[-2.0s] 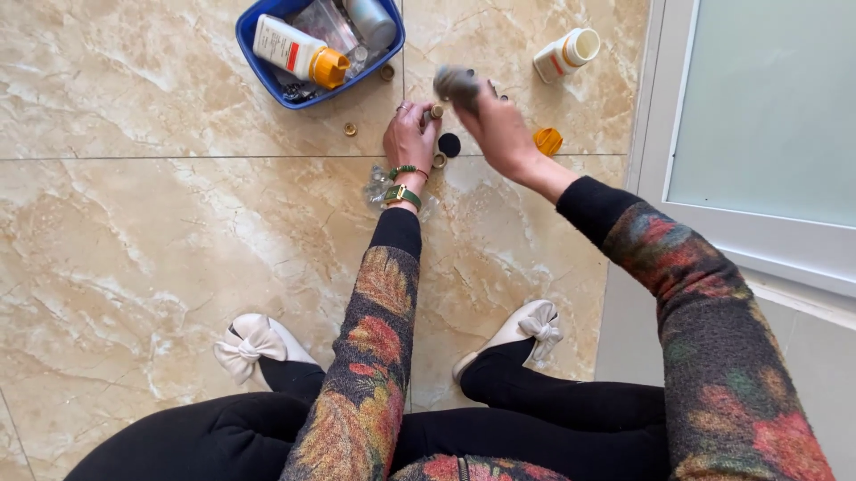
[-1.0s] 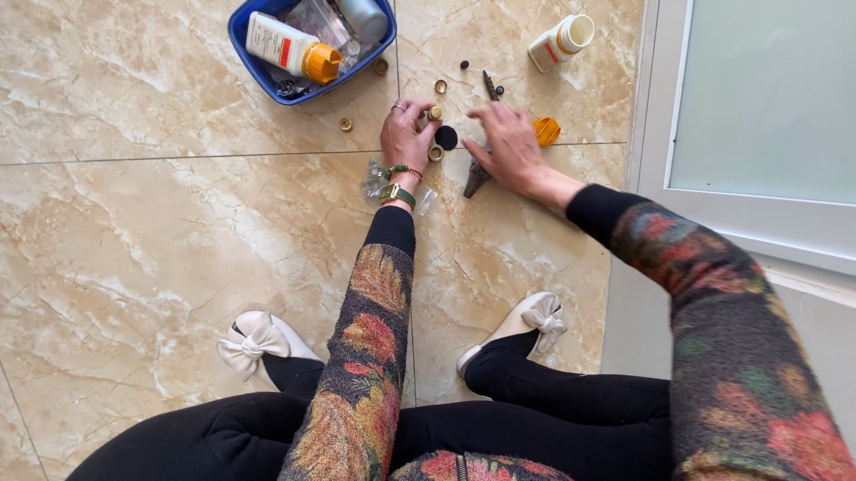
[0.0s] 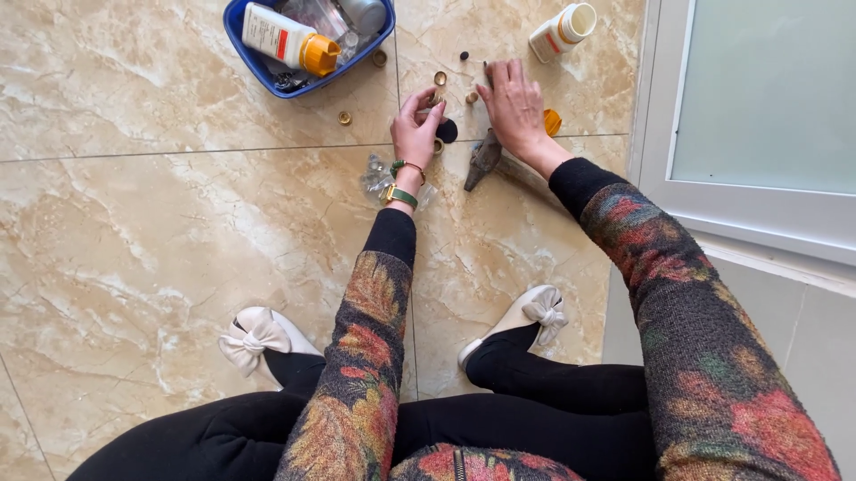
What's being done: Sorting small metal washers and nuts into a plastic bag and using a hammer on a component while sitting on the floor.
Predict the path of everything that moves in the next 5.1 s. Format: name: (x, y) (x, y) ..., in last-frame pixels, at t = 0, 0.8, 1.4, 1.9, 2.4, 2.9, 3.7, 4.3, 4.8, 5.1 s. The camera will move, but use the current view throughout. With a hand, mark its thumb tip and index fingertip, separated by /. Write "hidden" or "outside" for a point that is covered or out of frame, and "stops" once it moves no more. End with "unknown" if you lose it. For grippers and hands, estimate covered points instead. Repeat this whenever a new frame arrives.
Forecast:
dark metal punch: (487, 72) (463, 109) (455, 112) (467, 102) (481, 73) (477, 77) (465, 90) stops
small black covered button: hidden hidden hidden hidden (433, 101) (440, 108) (449, 99) (456, 93) (467, 90) (473, 88)
left hand: (443, 107)/(435, 89) (425, 99)/(433, 92) (430, 102)/(436, 93) (434, 102)/(423, 87) (432, 114)/(424, 83) (435, 123)/(431, 84) stops
right hand: (480, 80)/(491, 71) (476, 118)/(471, 117) (468, 116)/(464, 114) (479, 106)/(472, 102) (482, 82)/(484, 71) (448, 106)/(450, 102) (444, 108)/(450, 106) (460, 89)/(463, 88) (457, 85)/(458, 74) (472, 106)/(473, 91)

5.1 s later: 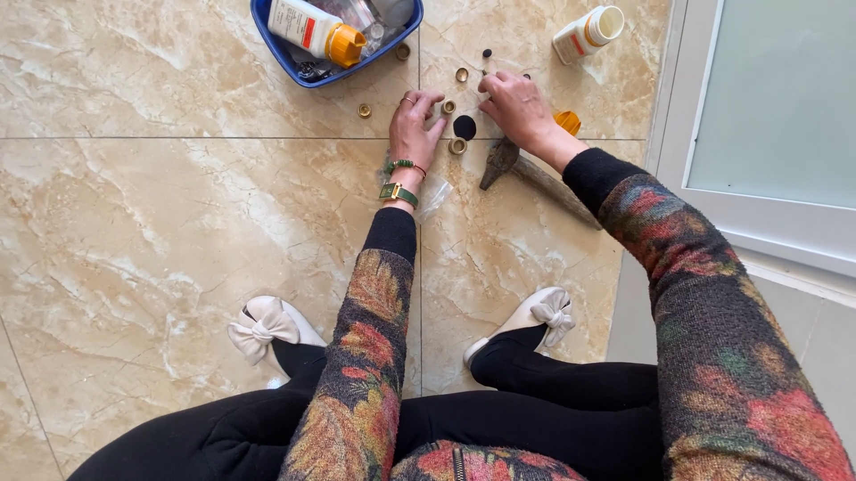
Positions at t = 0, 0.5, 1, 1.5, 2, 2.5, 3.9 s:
small brass plunger: hidden (442, 110) (466, 111) hidden hidden hidden hidden
brass die base: (448, 107) (438, 114) (468, 118) hidden hidden hidden hidden
brass cup-shaped die: (364, 111) (364, 111) (364, 111) (364, 111) (412, 110) (452, 101) (452, 101)
brass cylindrical sleeve: (457, 146) (457, 146) (457, 146) (457, 146) (457, 146) (457, 146) (425, 90)
left hand: (442, 121)/(443, 98) (442, 122)/(445, 104) (423, 109)/(425, 90) (371, 121)/(344, 104) (413, 114)/(410, 102) (450, 128)/(439, 117) (413, 93)/(430, 90)
right hand: (484, 104)/(485, 89) (447, 111)/(455, 110) (457, 96)/(456, 94) (593, 15)/(599, 17) (477, 105)/(481, 99) (476, 107)/(479, 110) (463, 91)/(463, 76)

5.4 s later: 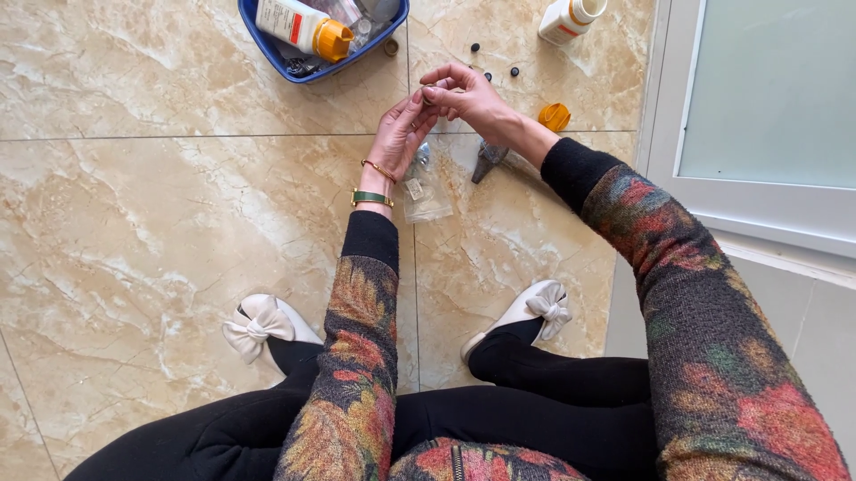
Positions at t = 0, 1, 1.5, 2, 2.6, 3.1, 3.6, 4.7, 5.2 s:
black fabric disc: (467, 111) (467, 111) (467, 118) (435, 104) (431, 102) (432, 93) stops
clear plastic bag of silver caps: (338, 9) (338, 9) (338, 9) (338, 9) (338, 9) (338, 9) (338, 9) hidden (383, 26)
left hand: (419, 96)/(434, 92) (419, 81)/(420, 75) (425, 104)/(428, 99) (433, 109)/(429, 100) (434, 107)/(424, 93) (427, 106)/(420, 91) (421, 103)/(419, 89) (369, 47)/(348, 28) (378, 40)/(381, 10)
right hand: (426, 93)/(423, 83) (447, 70)/(441, 62) (475, 114)/(477, 111) (459, 84)/(448, 71) (459, 83)/(453, 58) unknown

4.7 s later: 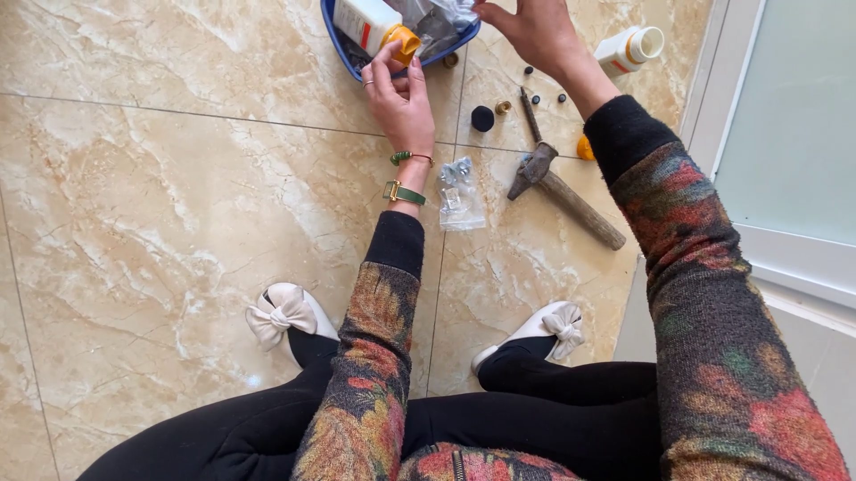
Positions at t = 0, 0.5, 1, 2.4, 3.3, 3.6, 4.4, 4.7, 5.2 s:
clear plastic bag of silver caps: hidden (442, 47) (412, 103) (402, 118) (403, 116) (400, 121) (402, 106) stops
left hand: (418, 61)/(401, 42) (429, 57)/(435, 28) (394, 111)/(418, 87) (383, 112)/(410, 88) stops

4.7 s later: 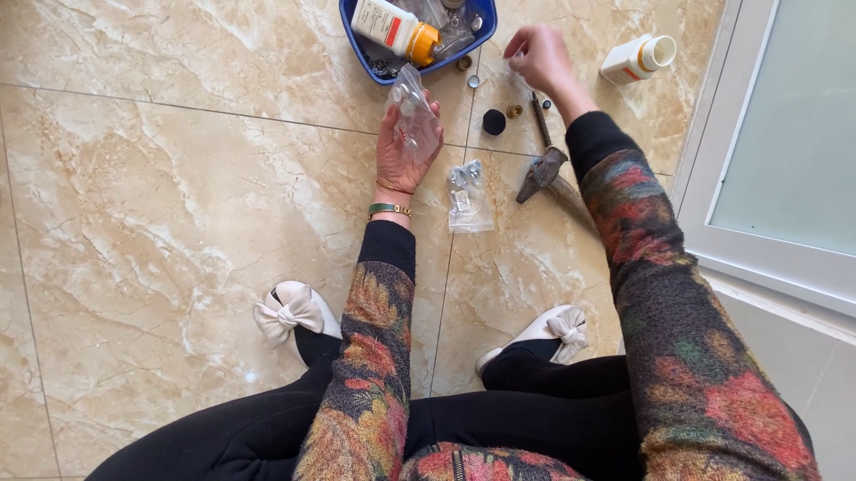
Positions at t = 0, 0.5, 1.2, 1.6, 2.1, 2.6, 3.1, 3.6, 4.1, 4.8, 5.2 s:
clear plastic bag of silver caps: (413, 110) (415, 112) (422, 108) (398, 93) (398, 93) (400, 94) (394, 95) (392, 98) (391, 98) (393, 77) (439, 8)
silver metal cap: (473, 81) (473, 81) (473, 81) (473, 81) (472, 84) (471, 86) (444, 127) (429, 109) (409, 84) hidden hidden
left hand: (392, 109)/(417, 88) (394, 112)/(417, 90) (401, 100)/(436, 95) (372, 90)/(403, 64) (369, 88)/(398, 56) (372, 94)/(406, 65) (366, 97)/(402, 68) (363, 101)/(395, 73) (364, 100)/(393, 73) (361, 103)/(390, 73) (386, 104)/(415, 85)
right hand: (516, 60)/(510, 54) outside/(516, 6) (475, 26)/(478, 25) (433, 72)/(433, 63) (421, 80)/(427, 74) (478, 88)/(482, 82) (456, 117)/(459, 101) (444, 137)/(442, 129) (414, 83)/(423, 79) (420, 61)/(418, 62) outside

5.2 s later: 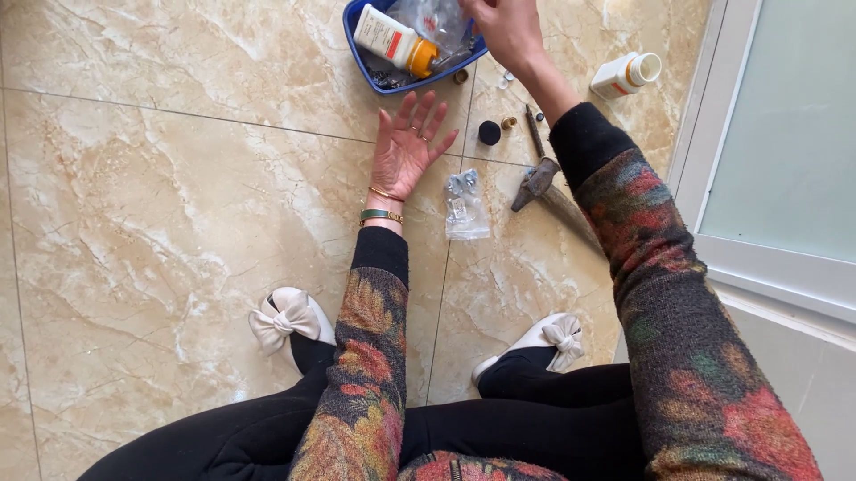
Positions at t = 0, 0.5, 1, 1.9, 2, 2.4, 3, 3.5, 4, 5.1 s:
brass cup-shaped die: (508, 123) (508, 123) (508, 123) (512, 94) (514, 94) (513, 103) (511, 115) (509, 124) (509, 124) hidden
silver metal cap: (508, 76) (508, 76) (508, 76) (508, 76) (508, 76) (508, 76) (508, 76) (508, 76) (518, 68) (491, 126)
left hand: (383, 113)/(412, 95) (472, 131)/(464, 119) (469, 126)/(462, 123) (467, 125)/(466, 123) (467, 124)/(466, 123) (472, 130)/(467, 124) stops
right hand: outside (531, 93)/(530, 87) (509, 130)/(509, 105) (515, 86)/(505, 91) (519, 82)/(514, 89) (503, 103)/(503, 103) (501, 113)/(501, 110) (513, 76)/(507, 51) (509, 73)/(511, 63) (503, 108)/(504, 100)

